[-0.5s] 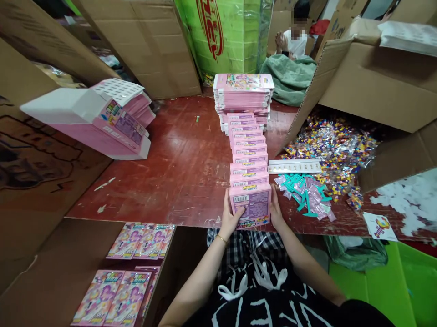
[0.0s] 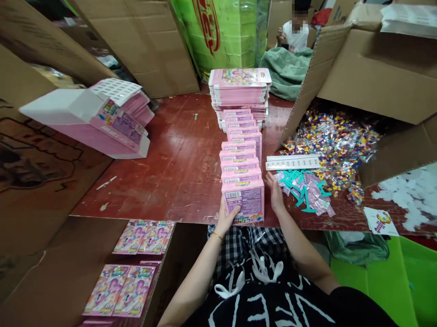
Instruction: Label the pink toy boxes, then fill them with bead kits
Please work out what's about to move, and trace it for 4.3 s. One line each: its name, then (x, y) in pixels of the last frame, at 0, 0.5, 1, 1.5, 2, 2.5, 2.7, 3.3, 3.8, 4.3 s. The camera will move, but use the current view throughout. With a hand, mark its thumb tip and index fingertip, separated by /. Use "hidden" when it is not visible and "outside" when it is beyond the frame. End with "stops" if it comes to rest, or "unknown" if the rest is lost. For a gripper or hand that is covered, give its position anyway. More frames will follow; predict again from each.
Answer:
white sticker label strip: (293, 163) (291, 160) (313, 238) (239, 209) (207, 219) (209, 218) (208, 215) (206, 212) stops
left hand: (238, 205)/(228, 191) (229, 216)/(211, 198) (317, 250)/(306, 195) (246, 216)/(239, 203) (233, 213)/(229, 207) (235, 210)/(230, 206) (231, 208)/(226, 204) (228, 205)/(223, 201) stops

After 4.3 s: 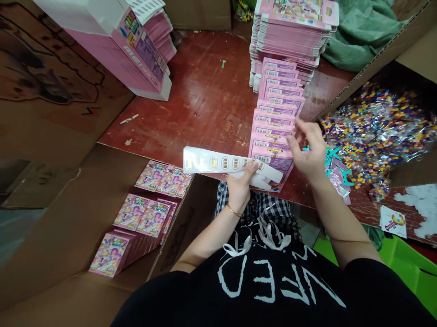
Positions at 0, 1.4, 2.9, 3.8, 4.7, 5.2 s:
left hand: (257, 162)/(252, 160) (245, 160)/(242, 160) (243, 154)/(242, 154) (245, 154)/(242, 152) (231, 146)/(229, 147) (234, 145)/(232, 146)
right hand: (280, 144)/(283, 129) (274, 128)/(272, 106) (266, 170)/(266, 167) (258, 170)/(257, 157) (283, 94)/(286, 81) (282, 98)/(285, 93)

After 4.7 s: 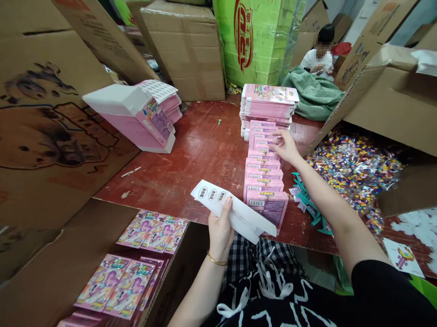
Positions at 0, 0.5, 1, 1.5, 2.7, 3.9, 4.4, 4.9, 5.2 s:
white sticker label strip: (233, 210) (235, 209) (247, 212) (255, 219) (245, 221) (238, 209) (239, 209) (254, 216) (258, 222)
left hand: (230, 197)/(228, 196) (233, 195)/(231, 194) (249, 203)/(248, 198) (245, 199)/(246, 197) (227, 195)/(226, 193) (221, 187)/(220, 189) (227, 191)/(226, 191) (250, 203)/(252, 198) (249, 203)/(251, 196)
right hand: (269, 146)/(270, 137) (270, 147)/(271, 143) (252, 212)/(261, 213) (258, 208)/(259, 208) (278, 148)/(289, 130) (265, 131)/(265, 131) (264, 133)/(265, 130) (259, 206)/(255, 202) (264, 209)/(262, 204)

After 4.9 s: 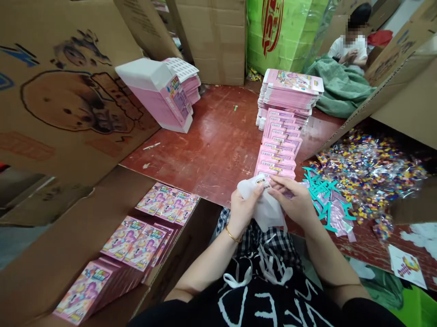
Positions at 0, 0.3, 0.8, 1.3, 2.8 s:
white sticker label strip: (264, 198) (267, 203) (266, 201) (223, 195) (224, 190)
left hand: (261, 185)/(262, 182) (260, 185)/(262, 180) (267, 189)/(265, 189) (208, 175)/(212, 173) (211, 171)/(209, 169)
right hand: (269, 189)/(266, 185) (275, 191)/(274, 186) (269, 181)/(278, 159) (308, 125)/(331, 106) (283, 118)/(273, 103)

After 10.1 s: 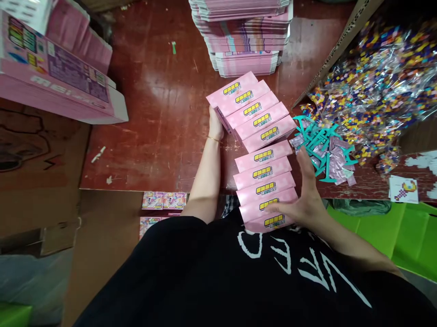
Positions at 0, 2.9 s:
row of pink toy boxes: (259, 153) (268, 161)
left hand: (209, 98)/(224, 97) (246, 88)/(249, 92)
right hand: (266, 206)/(299, 152) (302, 74)/(299, 60)

